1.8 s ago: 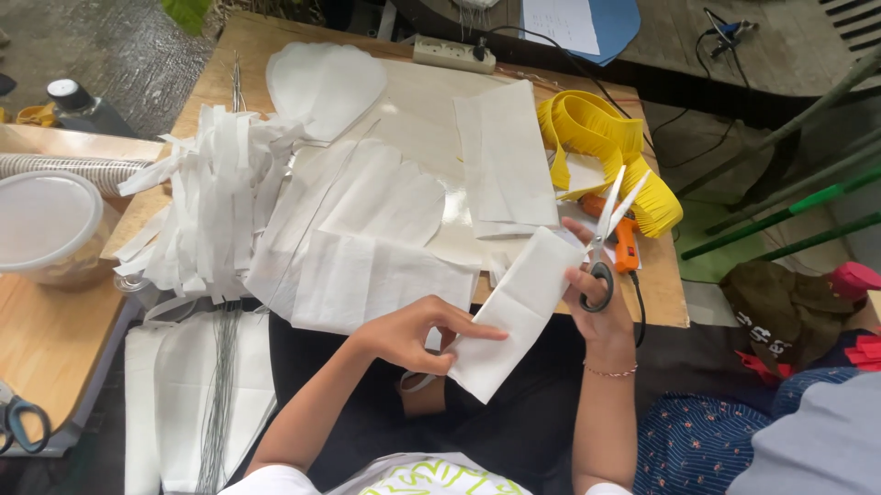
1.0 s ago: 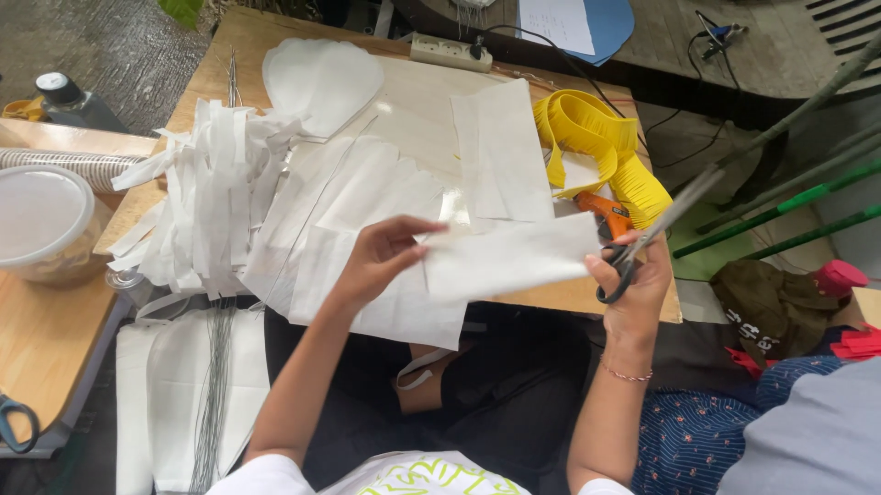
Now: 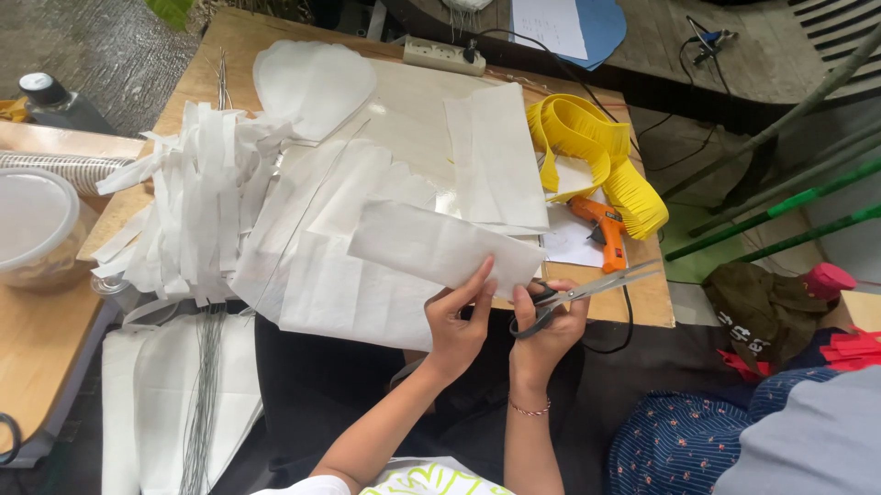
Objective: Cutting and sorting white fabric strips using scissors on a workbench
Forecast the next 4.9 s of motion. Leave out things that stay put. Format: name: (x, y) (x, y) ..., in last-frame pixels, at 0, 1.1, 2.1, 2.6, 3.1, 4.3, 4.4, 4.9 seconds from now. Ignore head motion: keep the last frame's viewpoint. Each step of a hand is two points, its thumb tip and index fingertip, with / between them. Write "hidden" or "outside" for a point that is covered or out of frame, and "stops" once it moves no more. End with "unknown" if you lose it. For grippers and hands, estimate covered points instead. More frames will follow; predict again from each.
folded white fabric piece: (445, 252) (450, 255) (464, 255) (471, 258) (473, 263) (463, 267) (460, 266) (507, 338)
black-handled scissors: (567, 297) (503, 327) (518, 315) (523, 314) (531, 313) (540, 312) (562, 313) (575, 283)
left hand: (491, 283)/(484, 256) (507, 295)/(488, 260) (514, 300)/(500, 264) (523, 311)/(504, 268) (522, 315)/(509, 276) (503, 315)/(496, 279) (490, 315)/(483, 278) (460, 394)/(501, 381)
right hand: (518, 283)/(552, 284) (494, 348)/(483, 319) (498, 337)/(489, 319) (506, 342)/(493, 312) (515, 341)/(498, 310) (535, 331)/(514, 304) (553, 330)/(538, 296) (526, 303)/(556, 258)

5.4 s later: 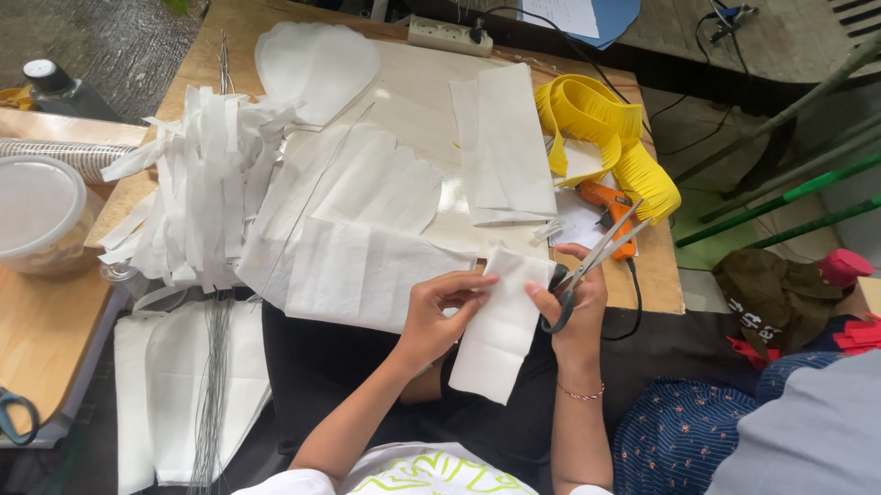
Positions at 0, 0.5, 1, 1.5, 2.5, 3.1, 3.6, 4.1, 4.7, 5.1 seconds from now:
folded white fabric piece: (501, 325) (515, 305) (507, 278) (500, 278) (461, 246) (462, 244) (458, 243) (464, 244) (474, 242) (479, 248)
black-handled scissors: (578, 274) (592, 224) (534, 172) (481, 168) (510, 310) (510, 308) (508, 301) (513, 299) (521, 295) (529, 290)
left hand: (489, 297)/(496, 278) (504, 324)/(520, 303) (513, 334)/(532, 312) (514, 320)/(523, 285) (510, 285)/(488, 245) (510, 283)/(489, 242) (510, 281)/(485, 239) (512, 283)/(491, 240) (519, 285)/(503, 240) (522, 292)/(510, 245)
right hand: (530, 284)/(564, 250) (538, 235)/(569, 212) (488, 217)/(506, 175) (459, 209)/(464, 167) (497, 330)/(494, 279) (497, 329)/(495, 277) (492, 326)/(491, 282) (495, 324)/(488, 298) (506, 317)/(496, 311) (516, 315)/(501, 313)

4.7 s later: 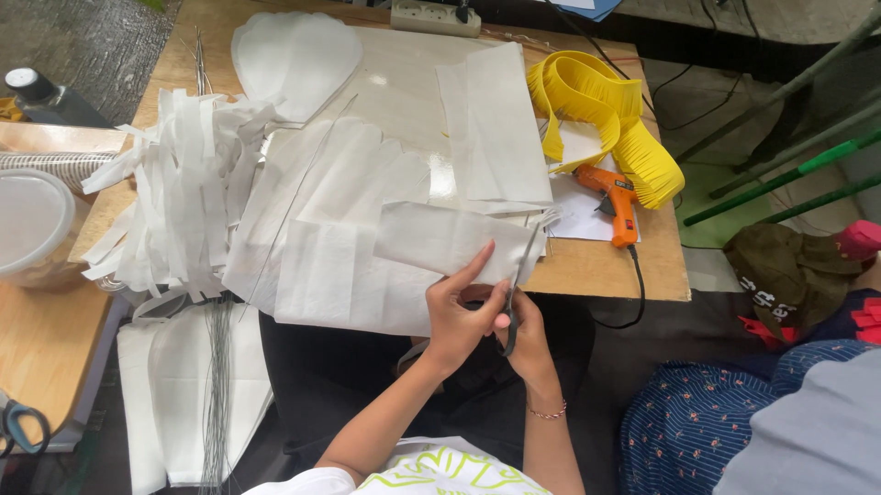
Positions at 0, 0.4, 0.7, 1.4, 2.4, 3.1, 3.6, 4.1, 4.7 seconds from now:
folded white fabric piece: (458, 243) (464, 249) (462, 249) (449, 252) (458, 256) (440, 236) (454, 245) (459, 246) (462, 244)
black-handled scissors: (512, 294) (521, 288) (520, 287) (515, 281) (562, 266) (523, 302) (508, 311) stops
left hand: (507, 287)/(489, 240) (510, 293)/(496, 245) (508, 294)/(494, 247) (500, 289)/(483, 248) (506, 296)/(488, 255) (493, 268)/(475, 231) (507, 280)/(486, 241) (511, 283)/(493, 245) (514, 295)/(497, 246)
right hand: (495, 320)/(488, 311) (506, 316)/(494, 312) (503, 313)/(492, 310) (498, 308)/(490, 300) (515, 270)/(538, 263) (508, 326)/(498, 293) (491, 333)/(485, 285) (491, 334)/(486, 278) (496, 326)/(489, 270)

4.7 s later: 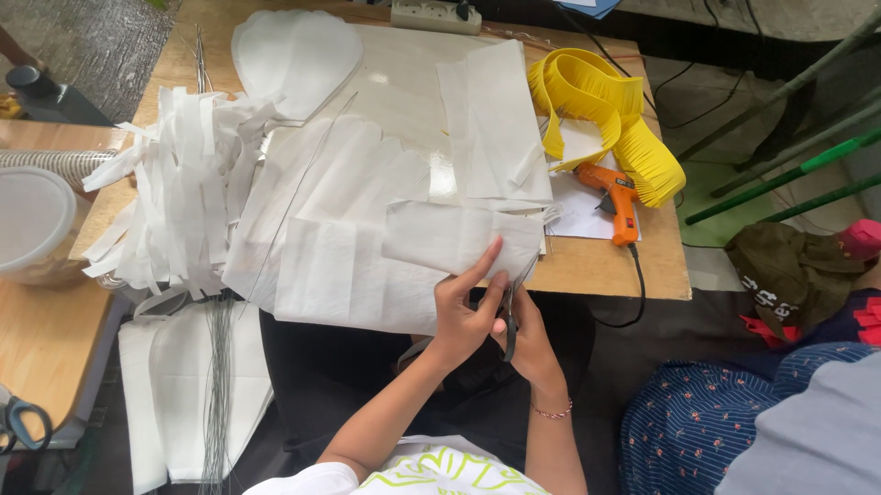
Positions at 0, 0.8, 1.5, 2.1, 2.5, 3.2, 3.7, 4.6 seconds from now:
folded white fabric piece: (461, 241) (460, 243) (461, 242) (469, 247) (475, 253) (474, 255) (464, 240) (456, 244)
black-handled scissors: (512, 304) (511, 306) (512, 299) (522, 296) (527, 297) (532, 283) (532, 261) (562, 244)
left hand: (513, 292)/(496, 242) (510, 275)/(500, 239) (510, 278)/(502, 240) (518, 291)/(506, 248) (515, 293)/(510, 255) (512, 295)/(509, 257) (504, 283)/(502, 245) (490, 274)/(486, 238)
right hand: (495, 322)/(488, 267) (494, 329)/(487, 272) (497, 327)/(488, 302) (504, 323)/(492, 310) (508, 321)/(498, 304) (511, 305)/(501, 289) (506, 284)/(504, 280) (508, 254)/(540, 234)

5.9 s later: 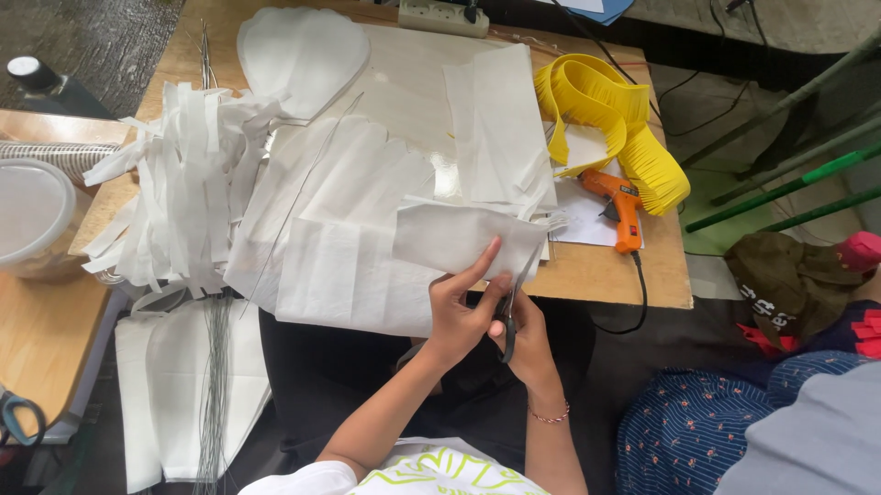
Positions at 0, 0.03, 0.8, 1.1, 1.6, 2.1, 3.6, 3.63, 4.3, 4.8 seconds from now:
black-handled scissors: (511, 305) (511, 305) (515, 298) (517, 294) (526, 282) (529, 270) (576, 238) (576, 239) (524, 299) (511, 310)
left hand: (511, 280)/(493, 240) (510, 279)/(493, 239) (516, 300)/(500, 247) (517, 296)/(502, 250) (514, 288)/(508, 252) (513, 281)/(508, 245) (508, 280)/(501, 246) (508, 281)/(502, 248) (489, 264)/(478, 231) (504, 278)/(491, 245)
right hand: (491, 326)/(484, 299) (489, 326)/(484, 302) (497, 325)/(493, 314) (498, 321)/(493, 311) (510, 307)/(504, 298) (506, 291)/(504, 291) (520, 244)/(542, 231) (522, 244)/(543, 231) (512, 321)/(499, 281) (491, 336)/(488, 277)

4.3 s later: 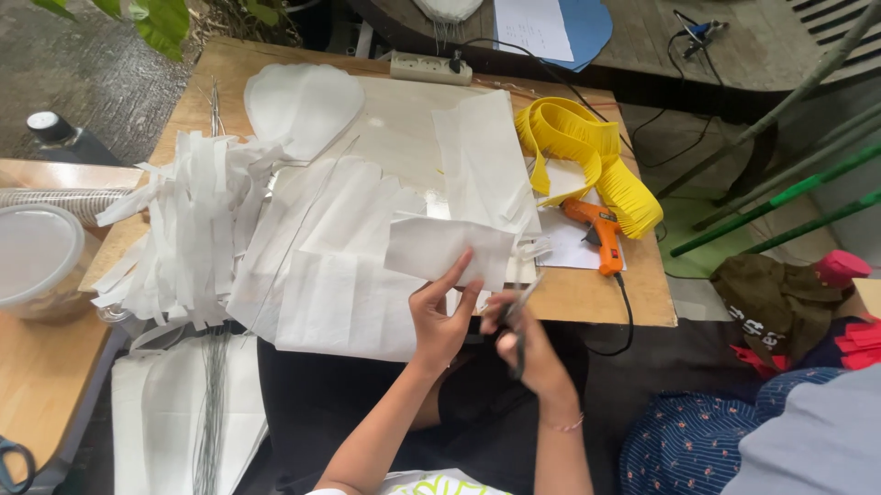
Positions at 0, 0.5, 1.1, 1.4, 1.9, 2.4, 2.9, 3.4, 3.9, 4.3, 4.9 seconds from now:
folded white fabric piece: (449, 253) (468, 265) (472, 271) (472, 269) (471, 264) (475, 264) (481, 263) (482, 267) (476, 264) stops
black-handled scissors: (516, 316) (504, 327) (505, 324) (506, 322) (505, 316) (509, 312) (515, 308) (520, 301) (524, 285) (524, 282) (530, 269)
left hand: (481, 283)/(469, 253) (496, 297)/(482, 265) (502, 299)/(492, 273) (503, 296)/(491, 268) (507, 305)/(485, 267) (512, 301)/(492, 266) (518, 302)/(501, 264) (511, 305)/(500, 267) (510, 302)/(497, 265) (501, 295)/(492, 262) (501, 289)/(494, 262)
right hand: (505, 337)/(492, 301) (485, 351)/(481, 297) (492, 350)/(481, 297) (495, 346)/(476, 310) (492, 345)/(482, 331) (495, 337)/(485, 328) (499, 333)/(489, 326) (503, 325)/(495, 320) (498, 295)/(490, 288) (504, 301)/(498, 297) (508, 290)/(504, 288)

